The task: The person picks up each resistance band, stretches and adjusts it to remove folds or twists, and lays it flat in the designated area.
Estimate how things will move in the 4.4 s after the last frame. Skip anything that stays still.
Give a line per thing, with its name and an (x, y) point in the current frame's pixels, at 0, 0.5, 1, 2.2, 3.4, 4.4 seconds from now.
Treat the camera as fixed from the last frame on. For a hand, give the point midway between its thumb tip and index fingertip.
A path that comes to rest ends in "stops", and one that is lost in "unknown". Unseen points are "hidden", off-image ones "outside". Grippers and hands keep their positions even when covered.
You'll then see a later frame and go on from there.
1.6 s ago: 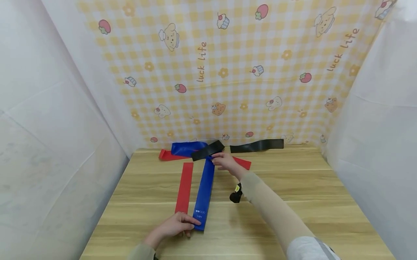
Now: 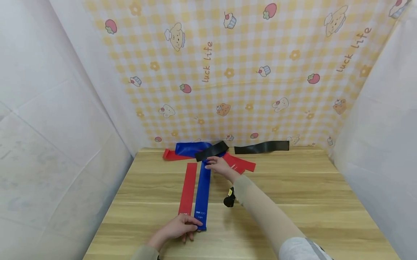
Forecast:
right hand: (204, 163) (203, 166) (202, 167) (201, 169) (203, 169) (242, 172)

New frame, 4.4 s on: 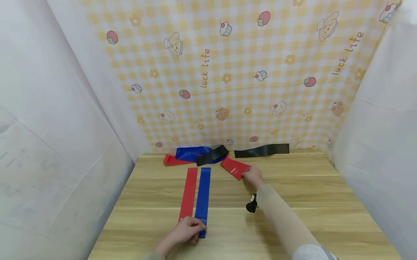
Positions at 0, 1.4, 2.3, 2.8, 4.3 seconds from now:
red resistance band: (233, 166) (233, 168) (236, 176) (238, 177) (237, 187)
left hand: (203, 231) (226, 199) (231, 201) (231, 198) (228, 204)
right hand: (242, 176) (237, 183) (238, 200) (241, 193) (239, 183)

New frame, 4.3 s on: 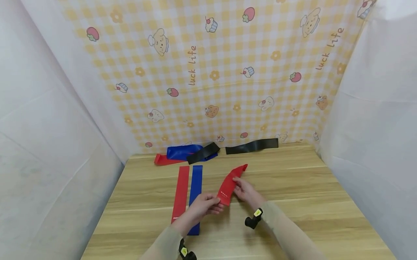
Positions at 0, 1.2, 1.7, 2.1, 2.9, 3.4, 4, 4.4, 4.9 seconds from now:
red resistance band: (229, 183) (227, 189) (227, 190) (227, 191) (225, 192) (223, 192) (221, 192) stops
left hand: (220, 201) (217, 211) (216, 219) (216, 217) (215, 222) (215, 223) (213, 222) stops
right hand: (230, 179) (232, 166) (235, 163) (234, 161) (231, 159) (227, 158) (224, 158) stops

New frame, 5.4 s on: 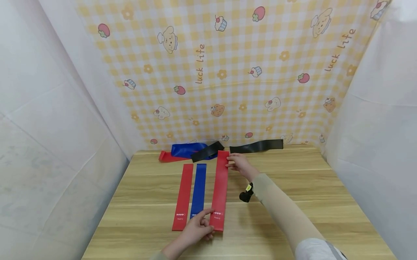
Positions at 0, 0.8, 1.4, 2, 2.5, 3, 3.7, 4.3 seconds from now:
red resistance band: (220, 191) (217, 192) (214, 193) (214, 194) stops
right hand: (225, 157) (220, 159) (218, 161) (217, 163) (216, 165) (216, 166) stops

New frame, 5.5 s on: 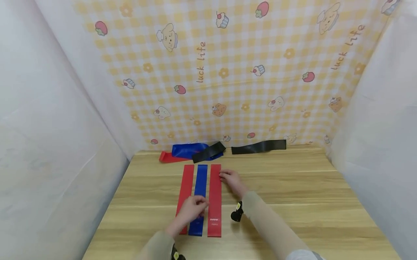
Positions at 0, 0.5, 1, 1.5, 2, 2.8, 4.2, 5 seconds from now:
black resistance band: (210, 152) (210, 152) (210, 152) (210, 152) (214, 150) (217, 149) (215, 162) (213, 163)
left hand: (207, 205) (196, 173) (193, 165) (197, 163) (200, 156) (211, 154) (207, 179) (203, 177)
right hand: (218, 174) (217, 174) (216, 175) (216, 176) (216, 174) (214, 152) (211, 154) (209, 153)

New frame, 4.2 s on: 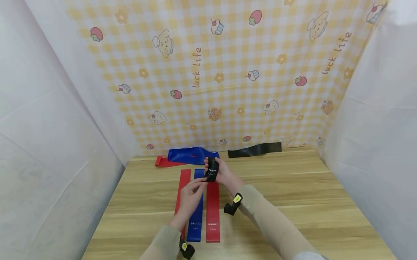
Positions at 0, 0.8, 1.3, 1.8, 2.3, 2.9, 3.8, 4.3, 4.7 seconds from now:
black resistance band: (212, 166) (211, 167) (214, 169) (216, 173) (219, 176) (220, 181) (224, 187) stops
left hand: (205, 184) (200, 182) (202, 181) (210, 191) (213, 198) (216, 205) (220, 220) stops
right hand: (208, 158) (206, 157) (210, 156) (211, 157) (213, 158) (215, 158) (222, 154) stops

